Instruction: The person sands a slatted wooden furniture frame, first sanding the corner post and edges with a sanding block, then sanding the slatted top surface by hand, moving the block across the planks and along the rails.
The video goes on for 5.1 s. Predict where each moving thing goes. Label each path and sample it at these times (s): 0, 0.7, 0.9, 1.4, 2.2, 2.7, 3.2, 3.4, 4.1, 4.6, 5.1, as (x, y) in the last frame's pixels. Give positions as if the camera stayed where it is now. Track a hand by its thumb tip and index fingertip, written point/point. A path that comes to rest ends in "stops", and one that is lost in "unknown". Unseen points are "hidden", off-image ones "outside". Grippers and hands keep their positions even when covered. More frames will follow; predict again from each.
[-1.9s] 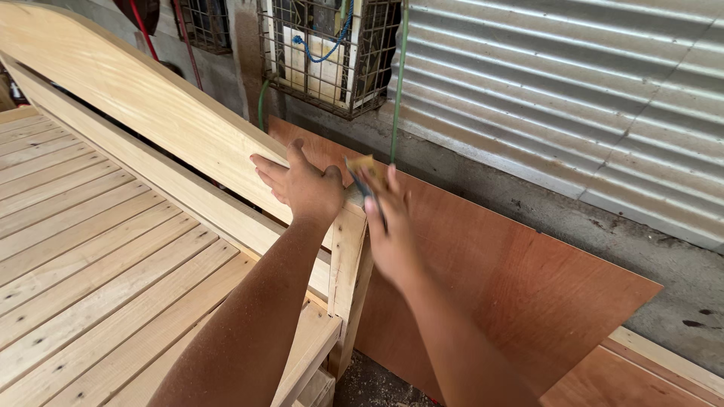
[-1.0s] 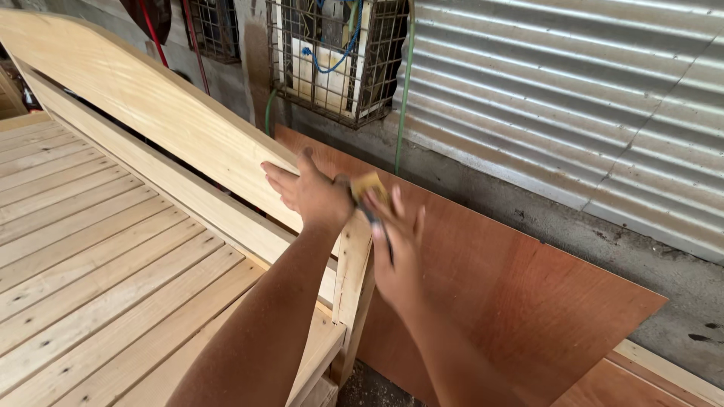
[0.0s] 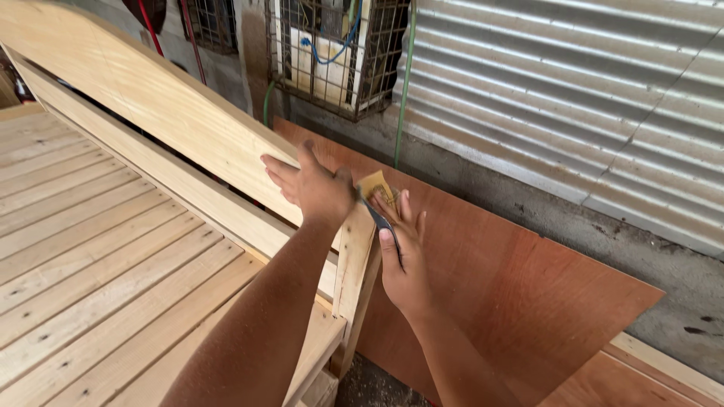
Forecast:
folded black and yellow sandpaper: (377, 198) (372, 192) (368, 176) (382, 192) (382, 183) (381, 168) (384, 192) (393, 167) (407, 173) (417, 178) (438, 197)
left hand: (341, 174)/(305, 141) (341, 171)/(303, 139) (338, 170)/(303, 138) (339, 172)/(302, 140) (339, 173)/(304, 140) (338, 170)/(303, 139) (340, 172)/(302, 140) (337, 170)/(300, 139) (338, 175)/(302, 142) (346, 179)/(330, 195) (369, 176)/(361, 191)
right hand: (382, 217)/(369, 194) (379, 210)/(369, 187) (377, 200)/(370, 194) (387, 207)/(382, 181) (390, 201)/(382, 182) (385, 195)/(378, 177) (387, 199)/(381, 190) (391, 194)/(395, 172) (398, 201)/(389, 188) (411, 195)/(421, 176) (437, 202)/(430, 205)

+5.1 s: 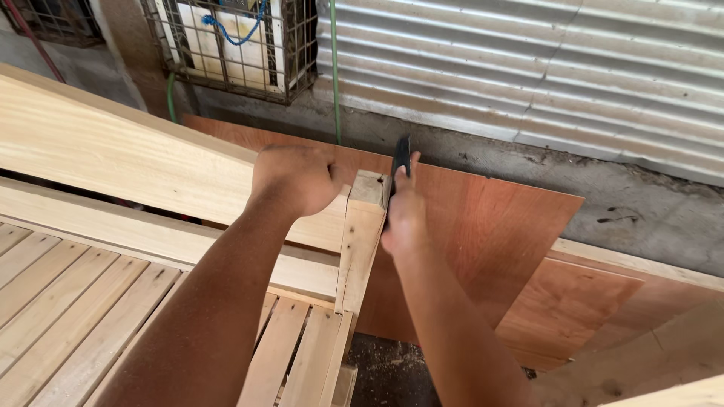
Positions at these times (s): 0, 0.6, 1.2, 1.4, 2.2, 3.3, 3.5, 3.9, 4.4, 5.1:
folded black and yellow sandpaper: (399, 166) (378, 182) (375, 201) (375, 225) (360, 217) (289, 202) (275, 227) (274, 230) (285, 228) (290, 208)
left hand: (335, 164)/(326, 180) (338, 161)/(330, 170) (334, 161)/(329, 175) (335, 160)/(330, 175) (346, 176)/(354, 137) (342, 215)/(343, 185) (331, 233)/(347, 195) (337, 234)/(352, 191) (340, 234)/(352, 200) (351, 214)/(353, 188)
right hand: (403, 171)/(391, 176) (386, 192)/(396, 162) (388, 174)/(383, 145) (392, 235)/(384, 199) (361, 250)/(353, 221) (296, 232)/(306, 191) (299, 231)/(311, 200) (297, 232)/(310, 205) (297, 236)/(313, 199) (302, 235)/(307, 205)

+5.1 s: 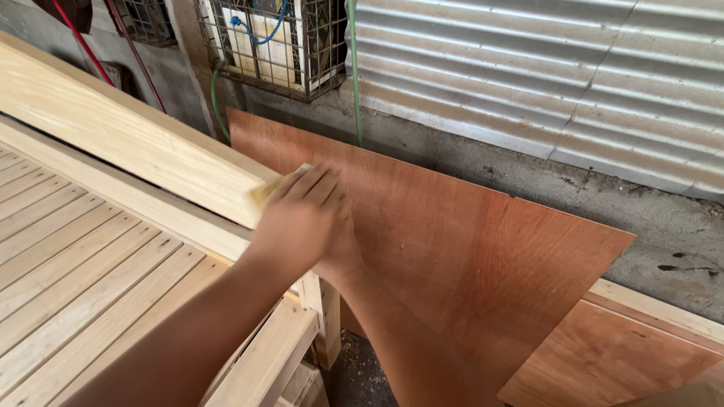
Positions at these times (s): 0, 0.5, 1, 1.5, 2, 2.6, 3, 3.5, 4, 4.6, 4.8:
folded black and yellow sandpaper: (264, 196) (261, 200) (266, 183) (296, 169) (283, 176) (294, 181) (274, 166) (282, 174) (291, 171) (130, 112) (265, 178)
left hand: (325, 211)/(333, 185) (329, 210)/(338, 187) (333, 196)/(332, 185) (335, 170)/(335, 169) (312, 176)/(317, 158) (308, 207)/(318, 185) (268, 184)/(275, 162) (295, 203)/(294, 198) (278, 183)/(280, 172) (151, 116)/(143, 102) (257, 191)/(262, 188)
right hand: (284, 226)/(299, 198) (287, 231)/(298, 204) (283, 224)/(304, 193) (286, 233)/(326, 193) (288, 228)/(323, 192) (291, 221)/(318, 183) (298, 235)/(337, 200) (351, 176)/(342, 176) (364, 171)/(357, 180) (275, 108)/(269, 117) (236, 106)/(230, 118)

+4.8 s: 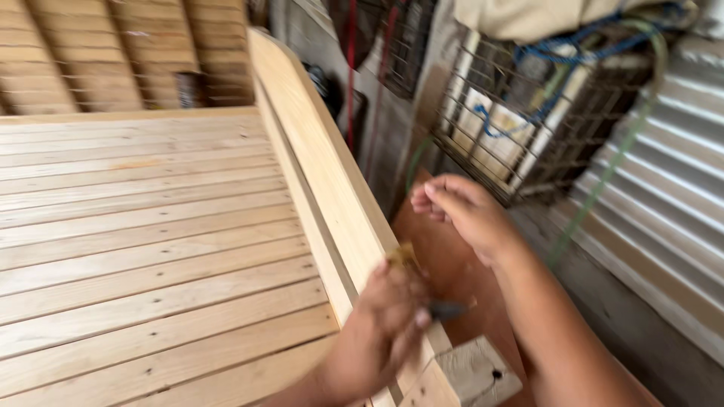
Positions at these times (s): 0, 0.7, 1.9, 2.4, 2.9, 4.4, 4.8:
folded black and yellow sandpaper: (421, 285) (405, 284) (358, 143) (413, 256) (409, 254) (418, 257) (435, 357)
left hand: (405, 294)/(412, 292) (398, 295)/(403, 280) (362, 140)/(362, 121) (390, 225)/(414, 241) (396, 252)/(417, 230) (405, 282)/(428, 256) (436, 384)/(437, 354)
right hand: (434, 188)/(421, 194) (423, 211)/(409, 217) (507, 288)/(508, 264) (500, 293)/(505, 267) (511, 296)/(518, 267) (589, 330)/(578, 291) (570, 335)/(569, 305)

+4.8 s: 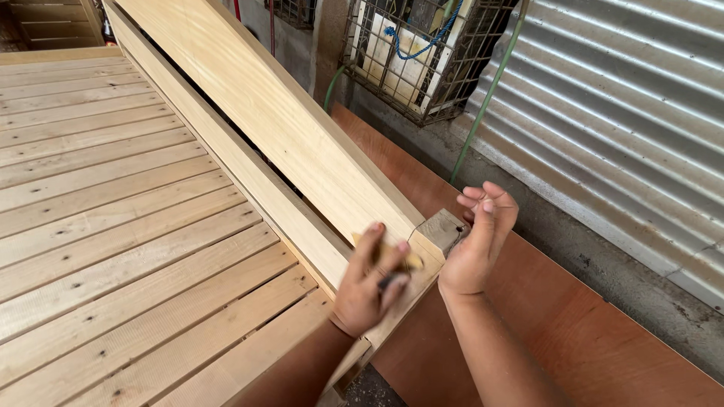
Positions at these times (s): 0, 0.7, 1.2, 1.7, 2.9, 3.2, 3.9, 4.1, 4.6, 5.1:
folded black and yellow sandpaper: (389, 258) (391, 269) (391, 263) (403, 239) (425, 179) (365, 272) (361, 265) (361, 307) (388, 201) (324, 284)
left hand: (394, 278)/(391, 254) (412, 260)/(403, 268) (418, 253)/(405, 260) (418, 252)/(410, 253) (437, 215)/(431, 213) (374, 284)/(375, 276) (372, 271)/(373, 269) (351, 285)/(361, 299) (373, 167)/(378, 191) (331, 251)/(333, 270)
right hand: (488, 206)/(484, 186) (486, 206)/(483, 185) (460, 198)/(439, 203) (452, 191)/(435, 206) (437, 174)/(426, 190) (433, 179)/(423, 197) (431, 177)/(421, 195) (428, 179)/(417, 196) (434, 209)/(436, 194) (321, 300)/(324, 274)

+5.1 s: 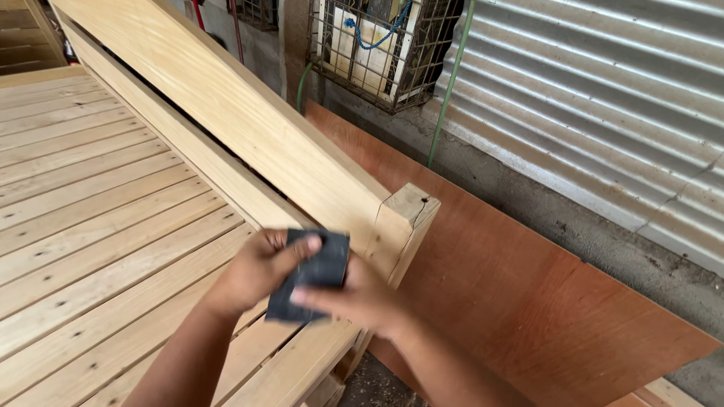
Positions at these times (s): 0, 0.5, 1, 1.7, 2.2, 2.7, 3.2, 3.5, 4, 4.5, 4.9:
folded black and yellow sandpaper: (310, 275) (383, 338) (415, 278) (420, 259) (399, 300) (381, 325) (392, 313) (418, 263) (385, 318) (384, 321) (419, 269)
left hand: (313, 242)/(318, 260) (293, 282)/(283, 281) (298, 304)/(290, 289) stops
right hand: (308, 290)/(309, 266) (376, 347)/(418, 289) (399, 280)/(442, 259) (431, 260)/(461, 228) (392, 295)/(438, 282) (379, 314)/(417, 297) (388, 302)/(435, 290) (413, 274)/(464, 258) (379, 304)/(431, 292) (383, 312)/(421, 296) (408, 276)/(460, 262)

